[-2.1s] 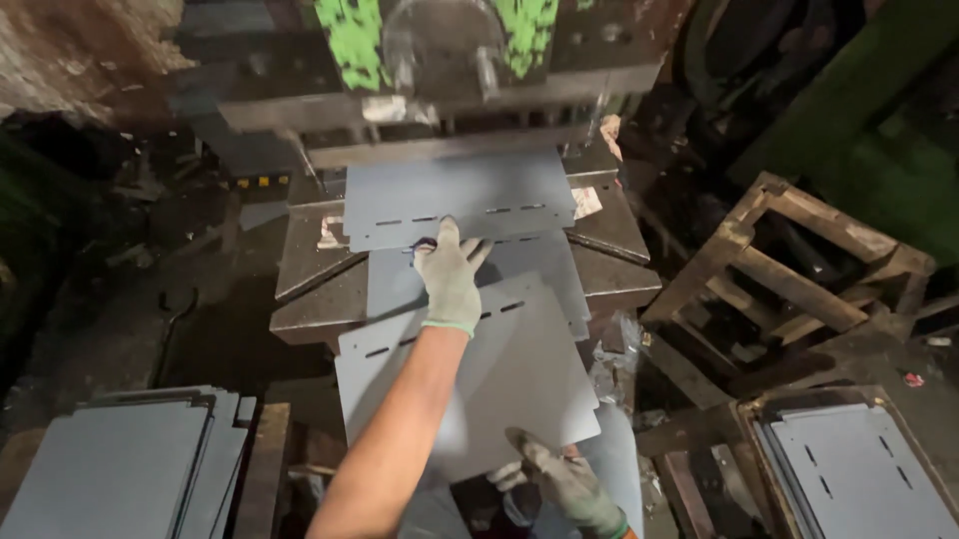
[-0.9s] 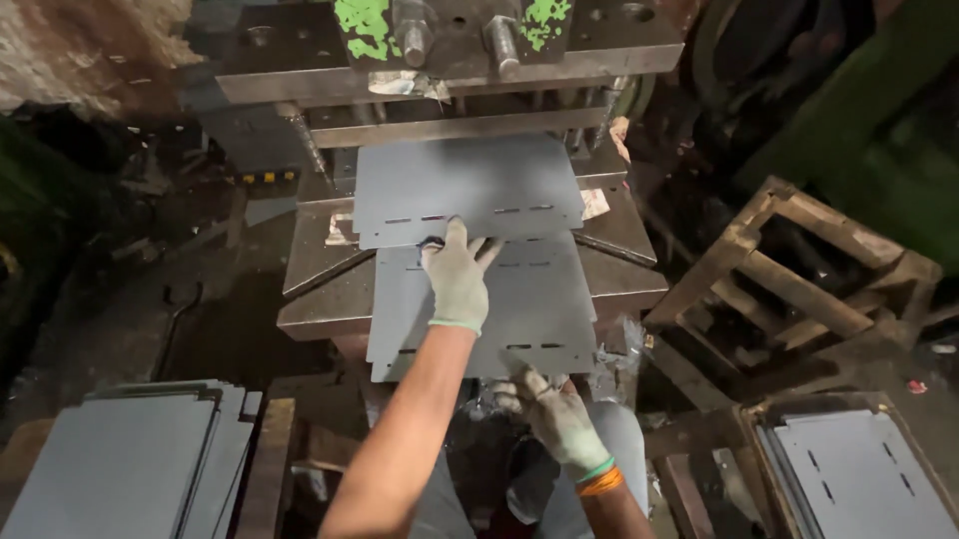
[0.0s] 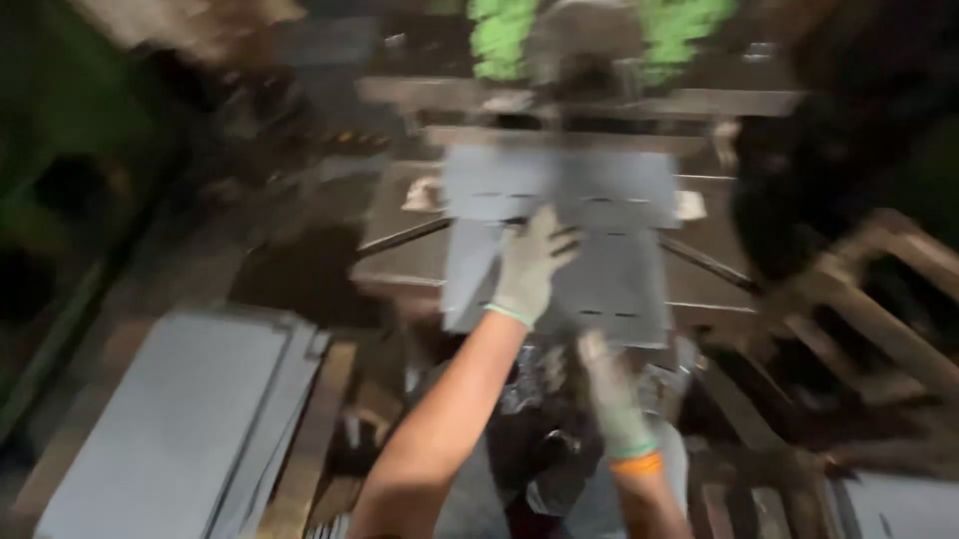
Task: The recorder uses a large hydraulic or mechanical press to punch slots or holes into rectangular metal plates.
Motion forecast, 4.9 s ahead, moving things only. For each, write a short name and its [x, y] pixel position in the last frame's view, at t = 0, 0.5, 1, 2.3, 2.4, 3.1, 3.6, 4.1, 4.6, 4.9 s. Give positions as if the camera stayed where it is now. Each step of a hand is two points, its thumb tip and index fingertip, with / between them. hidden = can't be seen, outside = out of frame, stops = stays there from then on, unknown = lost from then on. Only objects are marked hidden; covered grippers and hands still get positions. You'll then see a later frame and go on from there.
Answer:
gray metal plate: [560, 183] [573, 182] [563, 292] stops
gray metal plate: [157, 427] [135, 486] [149, 335] [567, 196] [551, 206] [554, 212] [571, 349] [554, 364] [552, 388] [528, 384]
gray metal plate: hidden hidden [152, 479] [152, 479] [152, 479] [194, 475] [496, 242] [573, 197] [568, 206] [558, 202]
left hand: [538, 215]/[548, 216] [265, 455]/[203, 456] [179, 427]/[208, 430] [539, 212]/[540, 220] [529, 221]/[536, 227] [277, 467]/[256, 437] [441, 280]/[444, 304] [542, 218]/[537, 235] [533, 221]/[529, 238] [483, 340]/[491, 337]
right hand: [594, 332]/[563, 340] [592, 225]/[578, 226] [604, 363]/[594, 341] [611, 320]/[588, 299] [612, 271]/[597, 252] [602, 247]/[594, 244] [606, 406]/[591, 387] [605, 437]/[590, 419] [610, 469]/[593, 446] [618, 404]/[596, 379]

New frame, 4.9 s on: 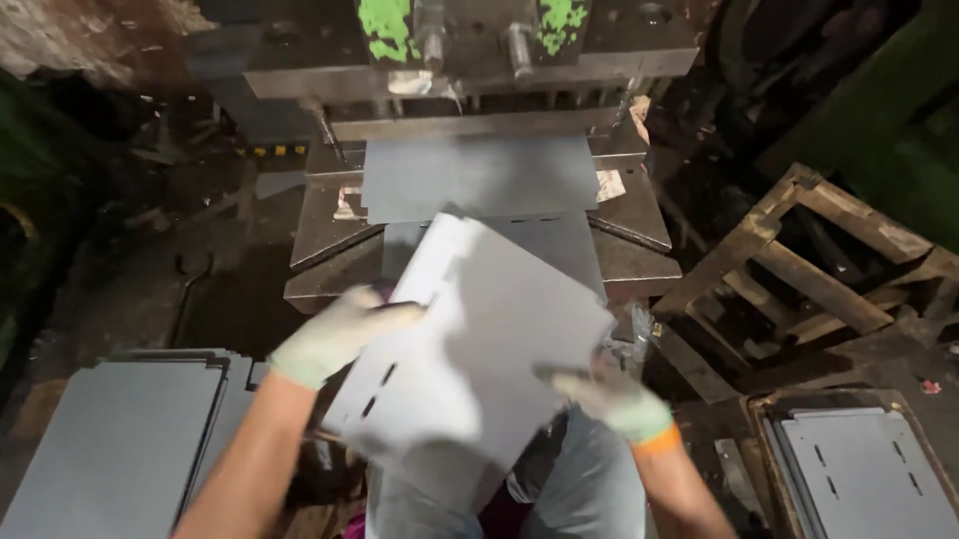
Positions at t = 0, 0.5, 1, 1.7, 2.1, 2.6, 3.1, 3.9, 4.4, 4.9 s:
gray metal plate: [468, 359] [444, 231] [480, 162] [481, 174] [492, 174] [495, 283] [491, 275] [491, 275] hidden hidden
gray metal plate: [479, 175] [556, 220] [475, 357] [473, 366] [393, 274] [483, 162] [474, 165] [444, 181] [393, 348] [525, 303]
gray metal plate: [117, 452] [117, 452] [117, 452] [117, 452] [117, 452] [117, 452] [117, 452] [117, 452] [102, 508] [380, 298]
left hand: [419, 321]/[430, 319] [389, 248]/[388, 266] [473, 196]/[469, 206] [443, 310]/[437, 313] [323, 302]/[333, 306] [469, 197]/[467, 207] [466, 195]/[467, 204] [404, 265]/[420, 269] [219, 504]/[187, 480] [333, 362]/[345, 349]
right hand: [564, 369]/[542, 349] [553, 287]/[536, 282] [552, 425]/[529, 405] [573, 388]/[554, 361] [538, 236]/[523, 232] [545, 349]/[530, 339] [532, 332]/[514, 334] [549, 200]/[546, 198] [548, 352]/[551, 325] [555, 342]/[551, 329]

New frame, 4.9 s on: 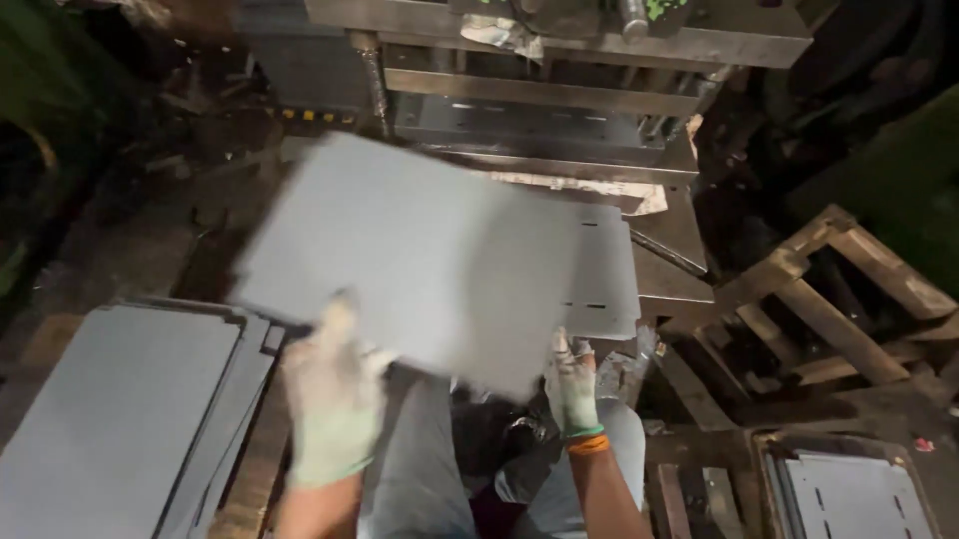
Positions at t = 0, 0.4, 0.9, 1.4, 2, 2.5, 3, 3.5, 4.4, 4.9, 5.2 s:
gray metal plate: [412, 262] [532, 162] [531, 170] [534, 172] [537, 293] [546, 338] [533, 360] [477, 329] [543, 160] [541, 174] [538, 170]
gray metal plate: [112, 422] [112, 422] [112, 422] [78, 465] [177, 295] [540, 157] [532, 169] [533, 170] [514, 352] [515, 364] [478, 335]
left hand: [356, 321]/[368, 311] [504, 189]/[499, 200] [503, 194]/[502, 204] [226, 379]/[164, 395] [175, 377]/[195, 364] [509, 184]/[508, 193] [503, 185]/[505, 199] [427, 286]/[437, 295] [524, 190]/[519, 200] [526, 209]/[522, 215] [438, 288]/[450, 299]
right hand: [562, 336]/[559, 324] [557, 336]/[552, 325] [570, 331]/[544, 328] [581, 194]/[554, 191] [591, 348]/[580, 328] [584, 408]/[573, 388] [586, 436]/[571, 416] [616, 257]/[574, 248] [590, 427]/[570, 411] [600, 426]/[586, 403] [609, 274]/[579, 263]

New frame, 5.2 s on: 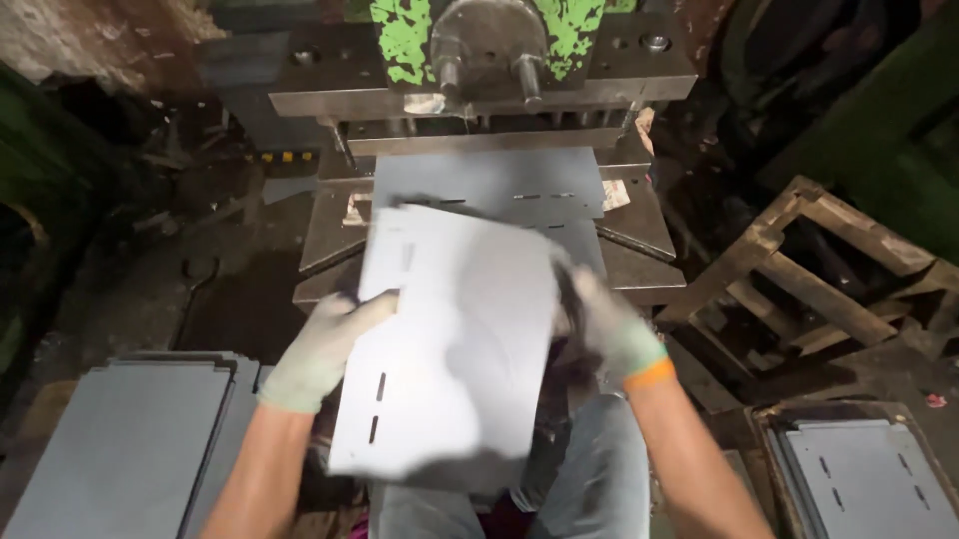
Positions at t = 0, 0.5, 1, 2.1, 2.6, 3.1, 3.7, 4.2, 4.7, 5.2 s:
gray metal plate: [491, 180] [483, 293] [489, 288] [489, 288] hidden hidden hidden hidden hidden hidden
gray metal plate: [447, 347] [451, 180] [485, 178] [500, 216] [516, 295] stops
gray metal plate: [127, 452] [127, 452] [127, 452] [55, 525] [38, 527] [80, 530] [259, 353] [518, 198] [520, 197] [499, 221]
left hand: [398, 307]/[414, 315] [421, 219]/[426, 227] [470, 205]/[471, 216] [227, 466]/[157, 469] [171, 477]/[149, 474] [231, 472]/[177, 471] [229, 410]/[254, 402] [486, 222]/[486, 233] [492, 217]/[492, 229] [336, 347]/[329, 338]
right hand: [570, 273]/[545, 265] [540, 343]/[521, 335] [539, 348]/[525, 341] [538, 259]/[538, 253] unknown

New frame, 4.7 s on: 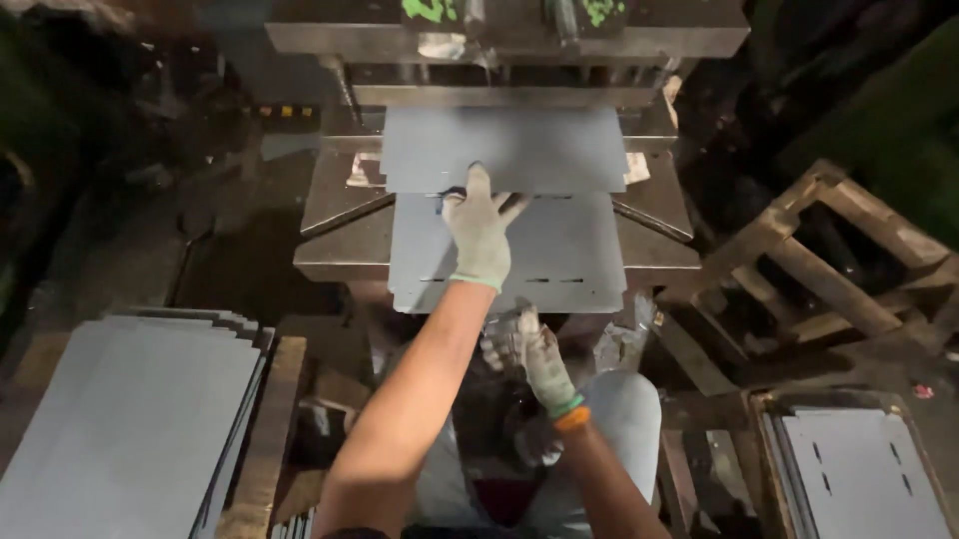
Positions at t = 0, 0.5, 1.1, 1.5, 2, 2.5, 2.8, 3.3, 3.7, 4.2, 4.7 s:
gray metal plate: [503, 150] [486, 169] [489, 240] [527, 329] [513, 337] [510, 357] [404, 316] [493, 142] [498, 143] [497, 161] [528, 160]
gray metal plate: [127, 434] [127, 434] outside [465, 180] [494, 144] [494, 147] [492, 136] [495, 332] [486, 350] [508, 358] [413, 242]
left hand: [478, 173]/[479, 187] [311, 304]/[307, 295] [25, 468]/[28, 453] [403, 212]/[406, 230] [459, 170]/[465, 180] [479, 245]/[475, 252] [323, 295]/[352, 305] [470, 173]/[470, 182] [466, 172]/[467, 184] [468, 258]/[450, 264] [337, 267]/[349, 266]
right hand: [543, 331]/[502, 332] [558, 196]/[526, 186] [530, 277]/[525, 257] [559, 404]/[550, 379] [555, 417]/[551, 379] [580, 384]/[551, 382] [544, 182]/[513, 179] [554, 409]/[541, 383] [547, 428]/[523, 407] [571, 402]/[554, 380] [545, 246]/[527, 246]

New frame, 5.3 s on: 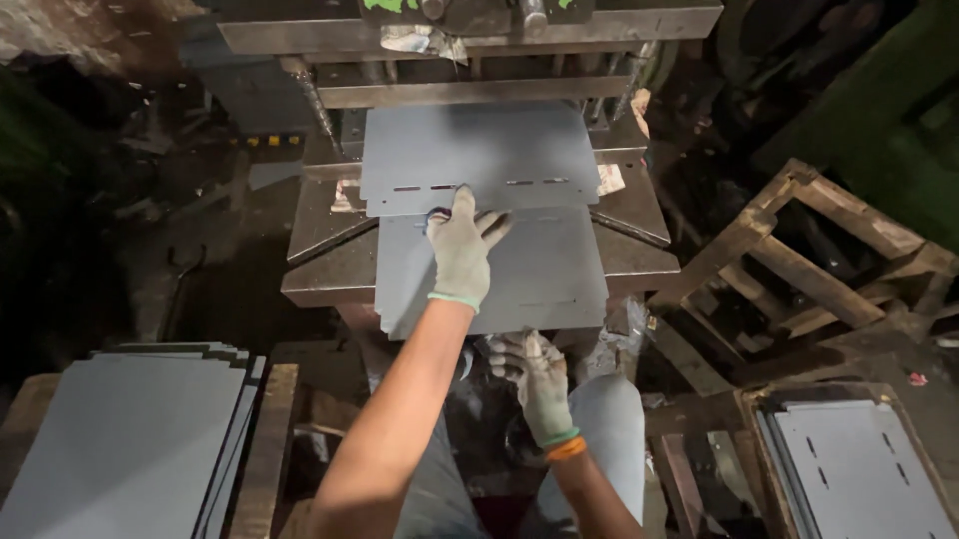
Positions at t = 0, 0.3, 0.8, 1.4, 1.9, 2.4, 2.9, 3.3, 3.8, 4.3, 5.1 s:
gray metal plate: [479, 160] [481, 159] [513, 196] [494, 276] stops
gray metal plate: [123, 449] [123, 449] [123, 449] outside [483, 173] [489, 163] [486, 184] [490, 172] [533, 358] [519, 357] [473, 349]
gray metal plate: hidden hidden hidden hidden [97, 479] [97, 479] [97, 479] [121, 480] [398, 246] [501, 171] [500, 188]
left hand: [465, 190]/[463, 203] [466, 192]/[468, 202] [311, 353]/[294, 353] [59, 462]/[89, 458] [455, 210]/[453, 216] [462, 189]/[468, 198] [354, 281]/[362, 282] [214, 476]/[178, 451] [345, 310]/[361, 324] [477, 201]/[480, 203] [420, 308]/[434, 309]
right hand: [529, 341]/[511, 339] [529, 328]/[503, 333] [549, 215]/[525, 220] [537, 338]/[528, 327] [527, 351]/[517, 345] [538, 328]/[525, 332] [533, 193]/[501, 190] [531, 201]/[519, 203] [588, 413]/[558, 399] [567, 437]/[547, 420] [595, 324]/[555, 309]

